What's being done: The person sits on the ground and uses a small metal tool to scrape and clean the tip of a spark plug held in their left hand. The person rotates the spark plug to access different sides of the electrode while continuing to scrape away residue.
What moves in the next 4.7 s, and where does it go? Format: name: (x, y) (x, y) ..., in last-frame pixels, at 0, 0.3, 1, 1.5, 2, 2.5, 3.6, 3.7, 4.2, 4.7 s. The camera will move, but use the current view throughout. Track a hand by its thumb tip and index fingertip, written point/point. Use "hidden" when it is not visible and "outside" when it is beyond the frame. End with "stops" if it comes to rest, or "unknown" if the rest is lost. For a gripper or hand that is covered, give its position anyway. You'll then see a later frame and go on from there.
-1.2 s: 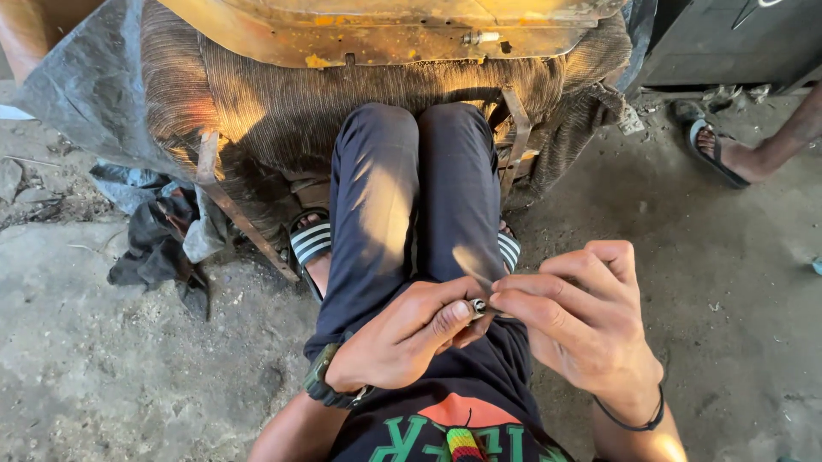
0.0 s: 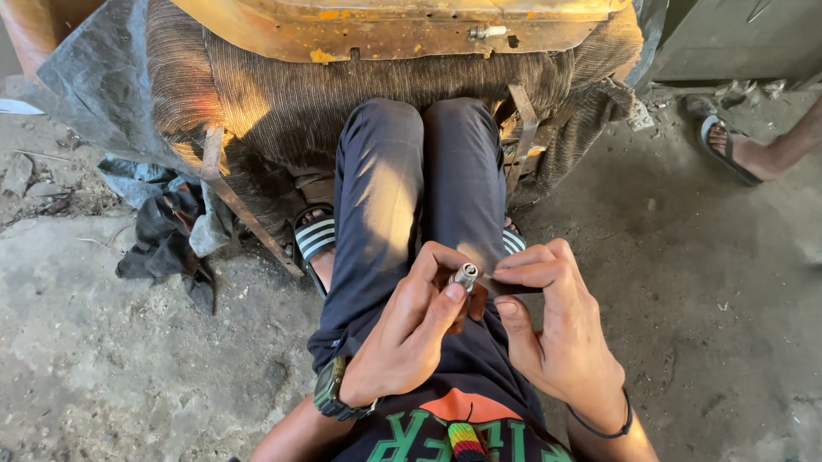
left hand: (459, 283)/(472, 286) (466, 288)/(469, 282) (458, 287)/(466, 290) (460, 283)/(460, 281) (463, 288)/(464, 277) (461, 286)/(466, 274) (464, 286)/(470, 272) (465, 287)/(469, 273) (467, 293)/(468, 274) (471, 296)/(471, 273)
right hand: (507, 297)/(508, 278) (499, 294)/(504, 282) (504, 278)/(520, 268) (501, 288)/(510, 283) (502, 289)/(502, 268) (499, 293)/(477, 246) (502, 292)/(476, 253) (501, 292)/(476, 253) (502, 296)/(481, 257) (500, 300)/(485, 269)

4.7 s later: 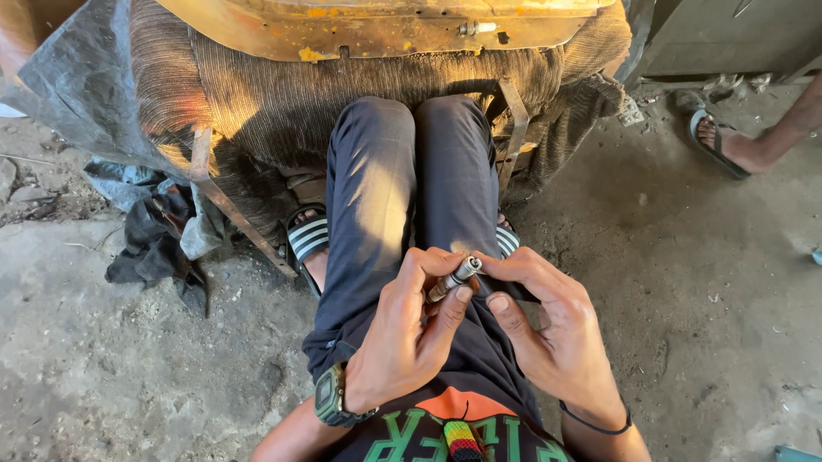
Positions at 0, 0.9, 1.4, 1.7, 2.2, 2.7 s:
metal spark plug: (457, 276) (456, 275) (468, 265) (469, 264) (459, 274) (462, 276)

